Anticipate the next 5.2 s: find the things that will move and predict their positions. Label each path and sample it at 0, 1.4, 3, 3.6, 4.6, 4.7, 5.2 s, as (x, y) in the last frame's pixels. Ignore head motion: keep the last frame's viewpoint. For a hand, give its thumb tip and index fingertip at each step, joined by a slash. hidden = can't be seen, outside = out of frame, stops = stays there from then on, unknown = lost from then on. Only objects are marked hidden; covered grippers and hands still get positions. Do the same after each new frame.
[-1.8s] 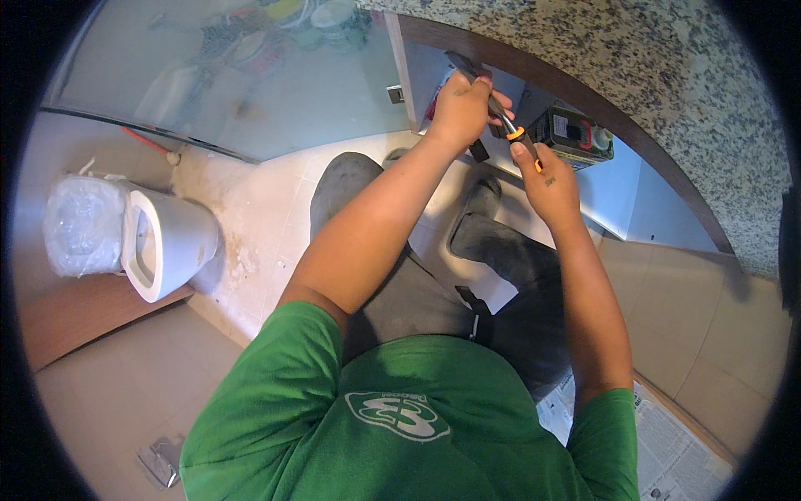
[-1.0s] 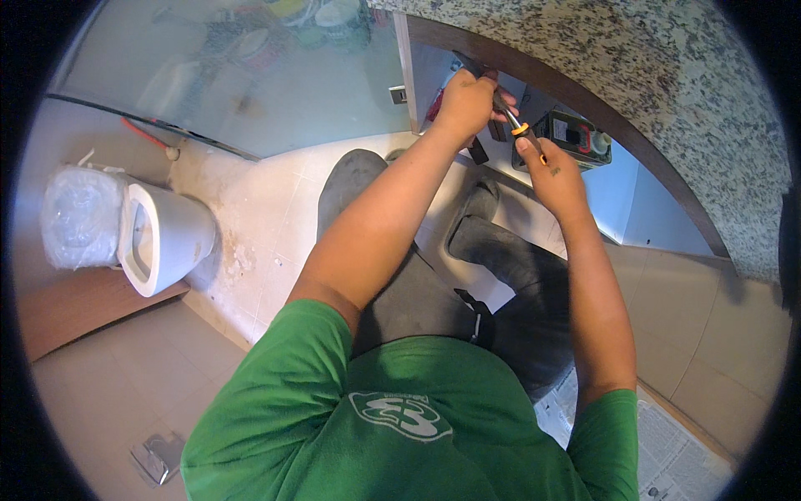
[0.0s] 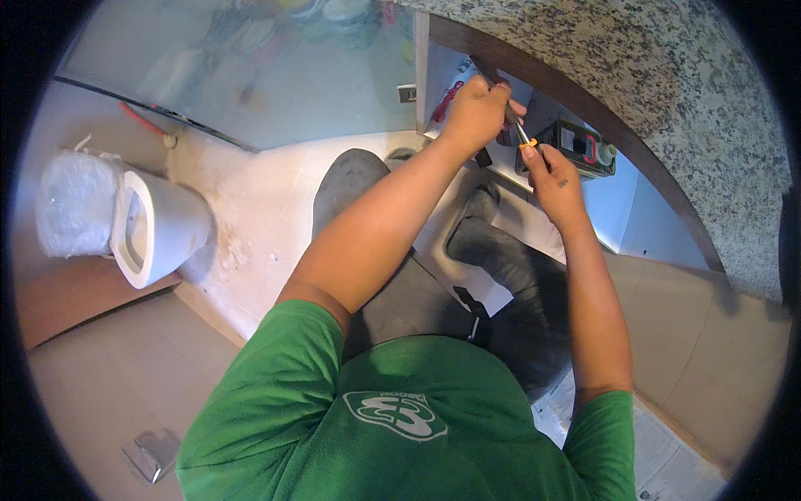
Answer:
metal file with black and orange handle: (521, 130) (525, 123) (499, 129) (560, 235) (543, 253) (544, 253) (552, 254)
left hand: (503, 83)/(510, 96) (507, 76)/(517, 85) (478, 82)/(489, 91) (483, 90)/(485, 88) (449, 55)/(450, 52) (450, 56)/(450, 52) (463, 62)/(467, 60)
right hand: (525, 148)/(530, 167) (529, 139)/(543, 160) (504, 136)/(524, 157) (568, 248)/(547, 257) (550, 264)/(530, 270) (550, 263)/(529, 269) (557, 265)/(543, 263)

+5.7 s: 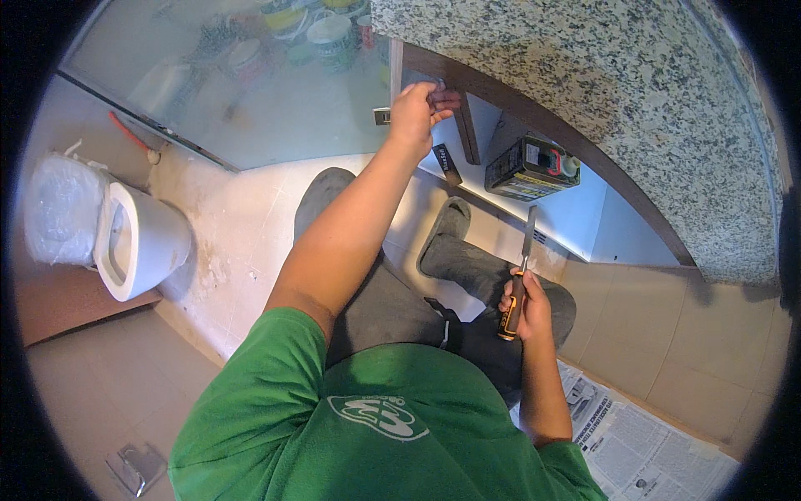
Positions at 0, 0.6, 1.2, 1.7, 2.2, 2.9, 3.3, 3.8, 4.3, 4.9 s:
metal file with black and orange handle: (523, 266) (521, 265) (521, 264) (521, 264) (521, 264) (558, 198) (553, 159) (548, 156) (532, 216) (534, 237)
small dark laminate piece: hidden hidden hidden hidden hidden hidden hidden hidden (507, 219) (502, 196)
left hand: (434, 84)/(438, 86) (427, 85)/(432, 82) (437, 83)/(438, 77) (444, 85)/(447, 82) (436, 86)/(440, 78) (454, 102)/(450, 106) (462, 124)/(459, 114) (474, 135)/(472, 128) (505, 237)/(504, 222) (508, 207)/(513, 204)
right hand: (530, 272)/(515, 273) (529, 271)/(514, 273) (527, 270)/(514, 273) (527, 270)/(513, 273) (528, 271)/(513, 273) (549, 209)/(557, 203) (547, 167)/(553, 156) (543, 167)/(552, 149) (514, 217)/(515, 215) (518, 240)/(516, 244)

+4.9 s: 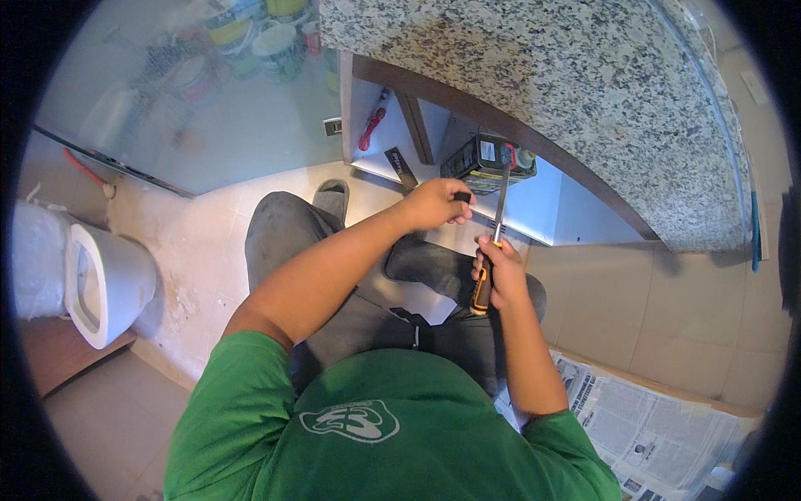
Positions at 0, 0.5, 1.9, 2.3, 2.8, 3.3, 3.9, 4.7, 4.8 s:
metal file with black and orange handle: (497, 233) (492, 264) (484, 261) (483, 255) stops
small dark laminate piece: (462, 197) (458, 174) (450, 173) (452, 181) (450, 184) (452, 184) (450, 183) hidden hidden
left hand: (469, 207)/(473, 203) (455, 161)/(471, 171) (455, 152)/(455, 166) (460, 163)/(455, 178) (462, 163)/(456, 178) (464, 163)/(459, 178) (463, 162)/(456, 178) (467, 186)/(453, 197) (464, 184)/(452, 198)
right hand: (482, 238)/(480, 242) (474, 272)/(473, 279) (475, 271)/(472, 276) (471, 272)/(490, 268) (469, 273)/(484, 270) (471, 272)/(485, 268) (470, 272)/(485, 268) (464, 270)/(476, 268) (462, 267)/(473, 267)

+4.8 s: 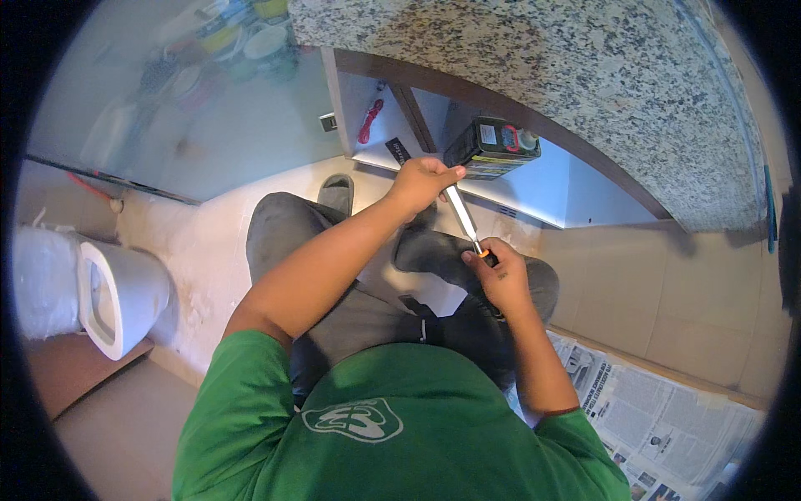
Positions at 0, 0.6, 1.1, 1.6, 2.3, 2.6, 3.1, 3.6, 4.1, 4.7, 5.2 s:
metal file with black and orange handle: (476, 242) (539, 205) (521, 201) (516, 204) (509, 197) stops
flat black sharpening tool with white lettering: (399, 153) (399, 153) (399, 153) (399, 153) (392, 151) (392, 153) (396, 152) (382, 150) (364, 117) (363, 100) (354, 95)
left hand: (464, 170)/(453, 185) (455, 195)/(445, 192) (437, 238)/(428, 225) (440, 247)/(437, 232) (439, 247)/(436, 239) (440, 251)/(437, 243) (430, 243)/(429, 241) (419, 197)/(410, 202) (433, 108)/(426, 126) (431, 97)/(432, 113) (432, 100)/(429, 106)
right hand: (468, 256)/(479, 255) (533, 206)/(533, 206) (515, 206)/(517, 206) (519, 196)/(529, 199) (412, 176)/(428, 164) (416, 180)/(430, 165) (416, 178)/(433, 165) (412, 175)/(414, 174) (433, 135)/(436, 119) (439, 121)/(439, 106) (432, 114)/(432, 105)

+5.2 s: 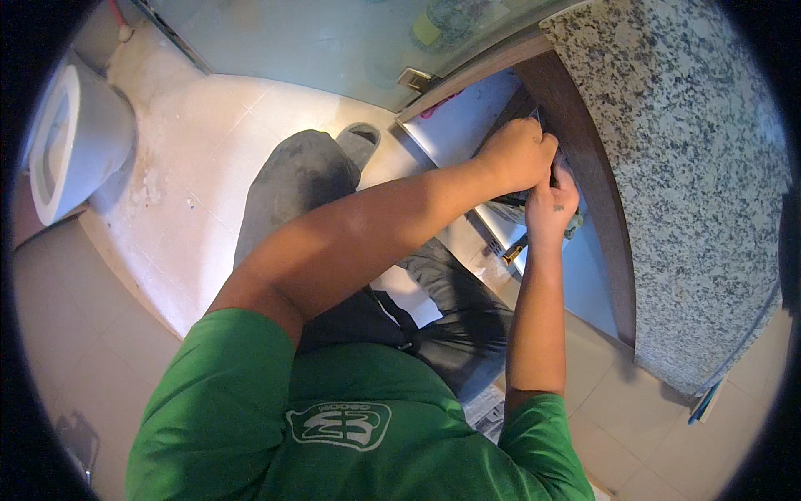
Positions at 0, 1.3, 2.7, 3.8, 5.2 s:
flat black sharpening tool with white lettering: (542, 128) (549, 123) (554, 135) (550, 129) (537, 233)
left hand: (547, 150)/(535, 149) (550, 126)/(528, 142) (548, 125)/(529, 139) (548, 123)/(530, 139) (547, 112)/(546, 117)
right hand: (536, 160)/(538, 149) (533, 160)/(541, 138) (535, 161)/(540, 138) (534, 157)/(540, 137) (543, 241)/(552, 226)

